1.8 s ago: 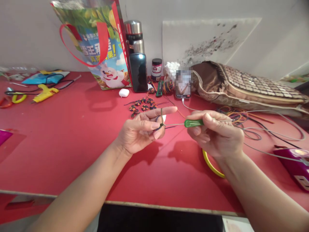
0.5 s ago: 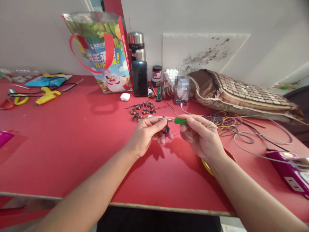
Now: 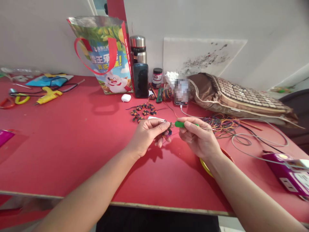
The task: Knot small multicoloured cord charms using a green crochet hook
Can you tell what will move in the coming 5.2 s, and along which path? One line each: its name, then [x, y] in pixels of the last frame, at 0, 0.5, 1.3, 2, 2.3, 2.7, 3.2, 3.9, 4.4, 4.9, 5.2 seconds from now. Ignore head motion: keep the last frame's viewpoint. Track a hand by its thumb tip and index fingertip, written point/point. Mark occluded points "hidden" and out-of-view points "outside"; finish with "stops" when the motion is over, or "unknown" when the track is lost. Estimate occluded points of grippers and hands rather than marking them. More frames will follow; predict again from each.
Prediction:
green-handled crochet hook: [178, 124] [176, 124] [183, 119] [172, 130] [167, 153] [165, 154] stops
small multicoloured cord charm: [168, 131] [168, 129] [159, 125] [152, 117] [154, 118] [168, 124] [174, 126] [172, 127] [174, 128] [180, 123] [180, 122]
left hand: [174, 123]/[172, 131] [178, 130]/[172, 133] [167, 121]/[159, 128] [155, 113]/[152, 117] [157, 113]/[153, 117] [172, 122]/[167, 126] [169, 116]/[164, 121] [177, 130]/[171, 132] [176, 130]/[170, 135] [176, 129]/[167, 132] [181, 136]/[171, 139]
right hand: [182, 123]/[180, 120] [181, 123]/[176, 120] [189, 111]/[180, 122] [180, 136]/[169, 135] [179, 151]/[162, 151] [168, 126]/[165, 126] [175, 125]/[174, 128] [174, 126]/[173, 129] [175, 126]/[176, 131] [181, 123]/[182, 129] [183, 120]/[184, 126]

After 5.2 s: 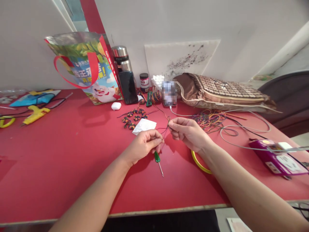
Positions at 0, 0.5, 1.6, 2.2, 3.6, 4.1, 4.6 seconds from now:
small multicoloured cord charm: [168, 126] [161, 132] [160, 132] [158, 131] [158, 136] [159, 137] [159, 134]
left hand: [169, 139]/[161, 143] [169, 136]/[161, 139] [162, 133]/[157, 134] [159, 130]/[153, 130] [165, 137]/[158, 134] [163, 135]/[161, 136] [162, 130]/[161, 135]
right hand: [168, 124]/[172, 129] [162, 135]/[159, 128] [164, 124]/[166, 128] [159, 133]/[162, 137] [166, 127]/[170, 133] [163, 129]/[167, 135] [166, 126]/[167, 130]

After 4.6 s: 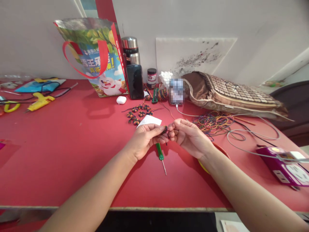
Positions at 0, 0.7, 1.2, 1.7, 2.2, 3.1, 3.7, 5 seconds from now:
right hand: [174, 123]/[174, 127] [170, 126]/[174, 132] [164, 130]/[168, 134] [164, 130]/[167, 134] [164, 131]/[167, 135] [166, 131]/[170, 133] [162, 135]/[167, 137] [171, 130]/[178, 135]

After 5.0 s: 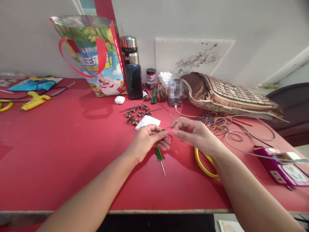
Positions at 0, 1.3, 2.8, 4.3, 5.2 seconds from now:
left hand: [171, 132]/[164, 135] [165, 133]/[164, 137] [167, 138]/[164, 141] [171, 131]/[164, 135] [174, 133]/[164, 136]
right hand: [170, 131]/[177, 136] [172, 126]/[179, 135] [170, 129]/[176, 136] [163, 135]/[167, 134] [165, 134]/[169, 135]

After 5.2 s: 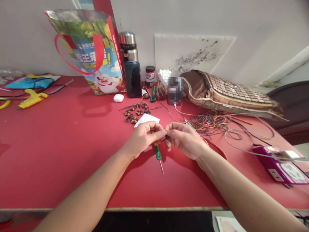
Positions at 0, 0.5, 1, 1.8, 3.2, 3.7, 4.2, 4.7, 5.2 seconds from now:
small multicoloured cord charm: [167, 137] [164, 134] [165, 135] [165, 137] [167, 138] [166, 131] stops
right hand: [164, 132]/[167, 133] [161, 133]/[167, 133] [164, 136]/[168, 136] [164, 137]/[168, 136] [165, 136]/[168, 136] [172, 122]/[172, 125] [170, 123]/[170, 126] [168, 125]/[166, 126] [167, 126]/[166, 126]

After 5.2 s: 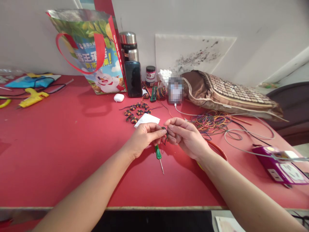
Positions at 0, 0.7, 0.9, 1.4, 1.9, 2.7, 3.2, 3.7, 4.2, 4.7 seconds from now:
small multicoloured cord charm: [165, 131] [167, 141] [166, 143] [164, 136] [165, 139] [165, 137] [166, 138] [167, 138] [167, 143] [169, 143]
left hand: [172, 131]/[164, 136] [174, 144]/[165, 147] [172, 144]/[164, 147] [169, 136]/[161, 140] [174, 142]/[163, 142] [174, 138]/[163, 143] [170, 138]/[165, 147] [173, 142]/[168, 151] [170, 146]/[161, 154] [170, 145]/[163, 154]
right hand: [167, 126]/[166, 126] [170, 130]/[174, 127] [173, 127]/[178, 124] [170, 131]/[169, 134] [171, 131]/[175, 136] [169, 129]/[175, 134] [168, 131]/[173, 135] [168, 130]/[174, 134] [168, 128]/[176, 134] [169, 126]/[180, 133]

